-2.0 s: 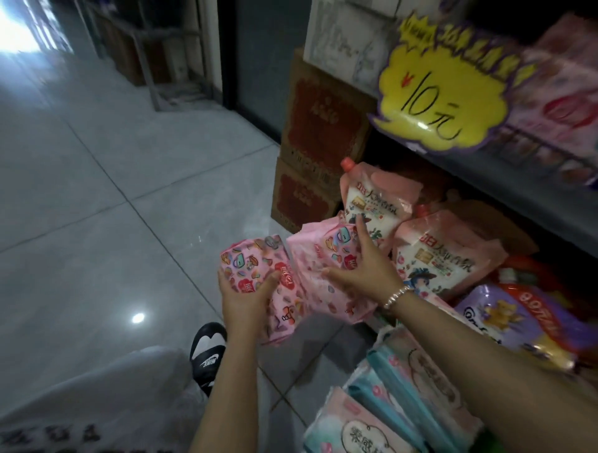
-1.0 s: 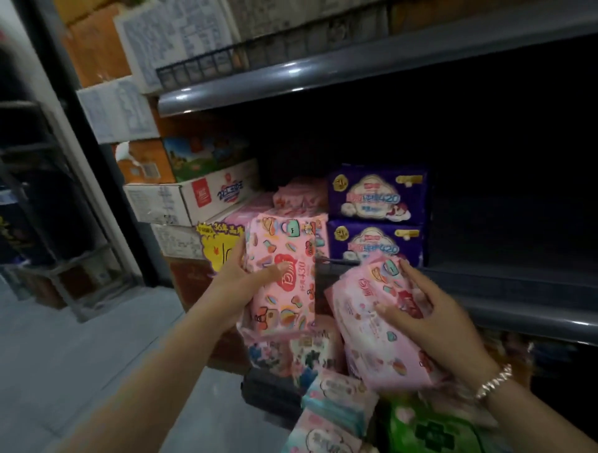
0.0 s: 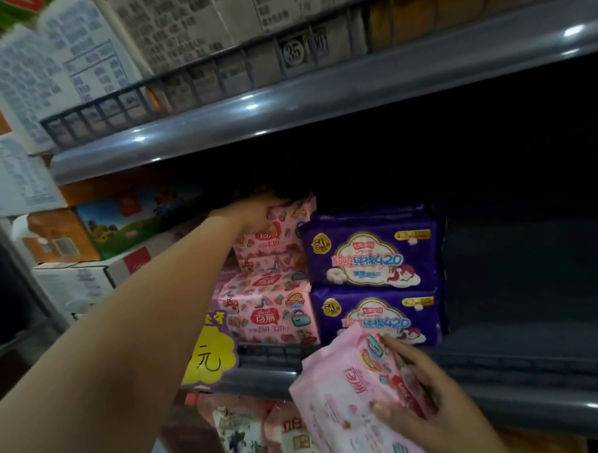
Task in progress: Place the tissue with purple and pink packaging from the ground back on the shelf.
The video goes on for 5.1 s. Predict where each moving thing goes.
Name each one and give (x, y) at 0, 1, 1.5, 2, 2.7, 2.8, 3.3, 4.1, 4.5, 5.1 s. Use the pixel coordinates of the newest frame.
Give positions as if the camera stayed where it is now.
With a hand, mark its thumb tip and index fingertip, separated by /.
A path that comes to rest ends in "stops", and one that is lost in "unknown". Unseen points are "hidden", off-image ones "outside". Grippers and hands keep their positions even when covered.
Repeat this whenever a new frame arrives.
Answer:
pink cartoon-print tissue pack: (276, 231) (273, 232) (285, 253) stops
pink cartoon-print tissue pack with pale back: (363, 397) outside outside outside outside outside (351, 423) (327, 425) (240, 288) (253, 254)
left hand: (273, 225)/(287, 194) (259, 239)/(234, 211) (350, 413)/(300, 357) (330, 443)/(286, 362) outside/(346, 434) outside/(314, 415) (368, 440)/(288, 381) (334, 400)/(361, 323) (239, 280)/(258, 221) (256, 254)/(269, 209)
right hand: (379, 431)/(377, 333) (352, 430)/(364, 351) (381, 424)/(366, 377) (389, 401)/(363, 373) (392, 435)/(351, 404) (403, 439)/(357, 400) (420, 452)/(381, 390) (388, 430)/(377, 335) (410, 364)/(403, 312) (372, 379)/(369, 343)

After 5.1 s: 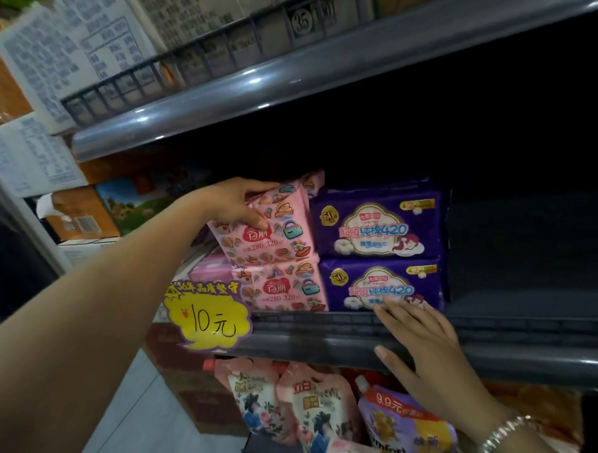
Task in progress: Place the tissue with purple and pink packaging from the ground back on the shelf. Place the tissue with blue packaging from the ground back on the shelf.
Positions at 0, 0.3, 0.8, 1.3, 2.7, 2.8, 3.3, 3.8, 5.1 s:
left hand: (267, 227)/(279, 185) (266, 219)/(268, 178) (273, 273)/(234, 196) (278, 269)/(233, 195) (398, 242)/(387, 174) (398, 241)/(385, 174) (407, 226)/(385, 166) (429, 418)/(391, 345) outside
right hand: (377, 338)/(375, 309) (373, 341)/(373, 307) (371, 343)/(372, 310) (371, 344)/(374, 312) (417, 311)/(437, 269) (413, 306)/(440, 264) (417, 315)/(445, 264) (473, 447)/(462, 374) outside

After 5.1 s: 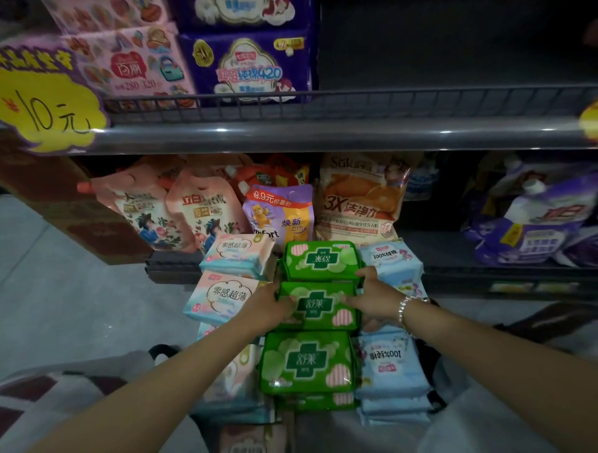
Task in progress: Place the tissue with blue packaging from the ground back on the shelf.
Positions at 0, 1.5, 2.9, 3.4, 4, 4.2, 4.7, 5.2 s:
light blue tissue pack: (389, 362) (389, 362) (393, 373) (408, 371) (401, 284) (381, 227) (391, 93) (389, 46)
left hand: (293, 294)/(289, 294) (235, 301)/(198, 288) (394, 390)/(385, 336) (404, 371)/(393, 331) (407, 268)/(385, 242) (386, 225)/(361, 195) (384, 88)/(334, 79) (377, 62)/outside
right hand: (339, 297)/(354, 275) (286, 303)/(289, 288) (395, 362)/(393, 365) (412, 357)/(404, 350) (428, 253)/(407, 250) (418, 226)/(393, 211) (443, 78)/(440, 50) (437, 37)/(443, 7)

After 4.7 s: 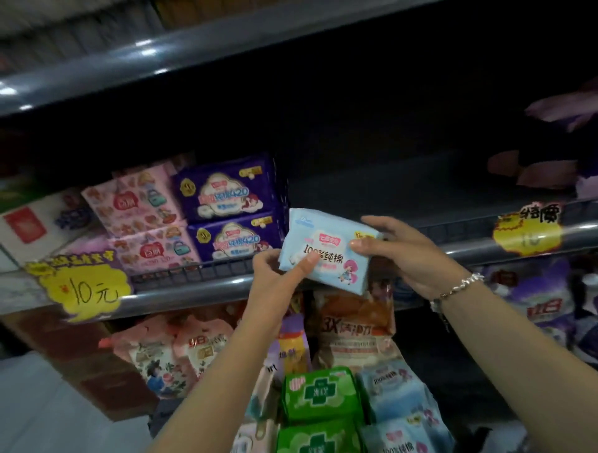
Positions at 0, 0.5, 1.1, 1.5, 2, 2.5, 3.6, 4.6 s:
light blue tissue pack: (329, 250) (332, 209) (325, 218) stops
light blue tissue pack: (400, 437) (400, 437) (400, 437) (400, 437) (409, 451) (411, 452) (471, 406) (443, 343)
light blue tissue pack: (392, 383) (392, 383) (392, 383) (392, 383) (392, 383) (392, 383) (396, 401) (350, 322)
left hand: (317, 255)/(288, 247) (324, 223)/(298, 187) (361, 265)/(349, 249) (390, 382)/(382, 373) outside/(404, 408) outside/(403, 405) (405, 412)/(388, 387) (355, 326)/(336, 291)
right hand: (351, 246)/(356, 219) (360, 203)/(361, 184) (379, 261)/(376, 253) (406, 379)/(425, 394) (407, 435)/(416, 438) (399, 433)/(399, 431) (462, 377)/(467, 395) (446, 310)/(436, 317)

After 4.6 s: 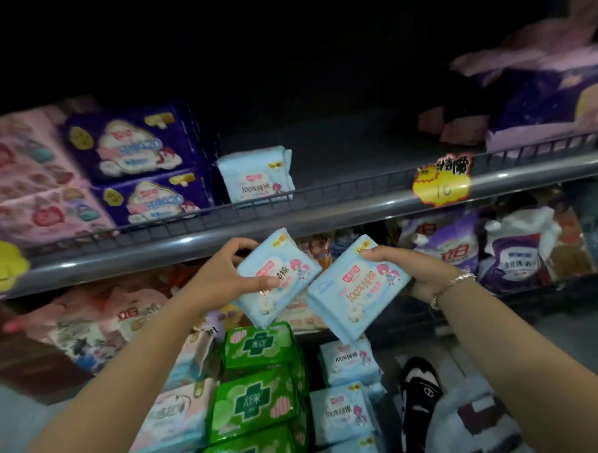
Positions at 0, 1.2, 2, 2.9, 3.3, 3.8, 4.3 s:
light blue tissue pack: (358, 288) (315, 167) (252, 174) (242, 171) stops
light blue tissue pack: (276, 277) (254, 176) (245, 149) stops
left hand: (279, 281)/(262, 248) (255, 162)/(259, 144) (255, 176)/(258, 137) (294, 230)/(298, 223) (337, 336)/(329, 329) (339, 351)/(323, 363) (346, 341)/(340, 356)
right hand: (363, 258)/(356, 266) (330, 148)/(325, 157) (288, 161)/(287, 152) (322, 245)/(321, 241) (351, 337)/(359, 346) (351, 350)/(357, 365) (360, 344)/(366, 356)

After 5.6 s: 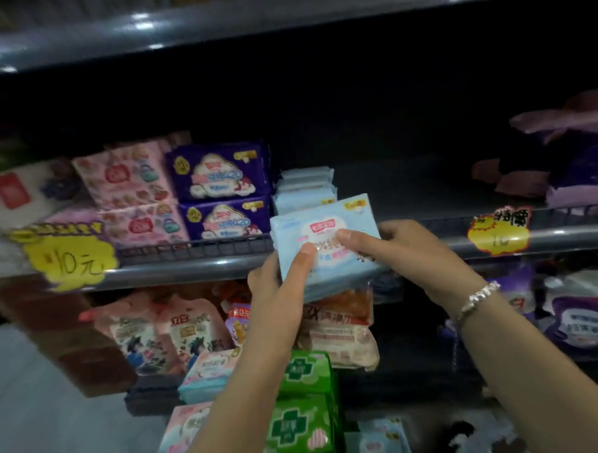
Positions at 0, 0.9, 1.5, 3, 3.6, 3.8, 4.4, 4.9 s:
light blue tissue pack: (305, 199) (305, 199) (305, 199) (305, 199) (307, 183) (308, 197) (308, 197) hidden
light blue tissue pack: (326, 239) (369, 194) (384, 187) (362, 189) (385, 180) (386, 177) (372, 174) (371, 164)
light blue tissue pack: (338, 283) (311, 207) (296, 213) (308, 215) (304, 222) stops
left hand: (311, 243)/(310, 240) (310, 208)/(286, 196) (276, 215)/(269, 203) (315, 202)/(309, 197) (330, 186)/(325, 185) (336, 169)/(332, 162) (330, 166)/(315, 164) (374, 172)/(386, 148)
right hand: (337, 233)/(341, 246) (387, 195)/(378, 195) (399, 186)/(396, 186) (373, 182)/(392, 174) (397, 173)/(416, 172) (396, 172)/(416, 170) (381, 173)/(398, 170) (388, 160)/(395, 152)

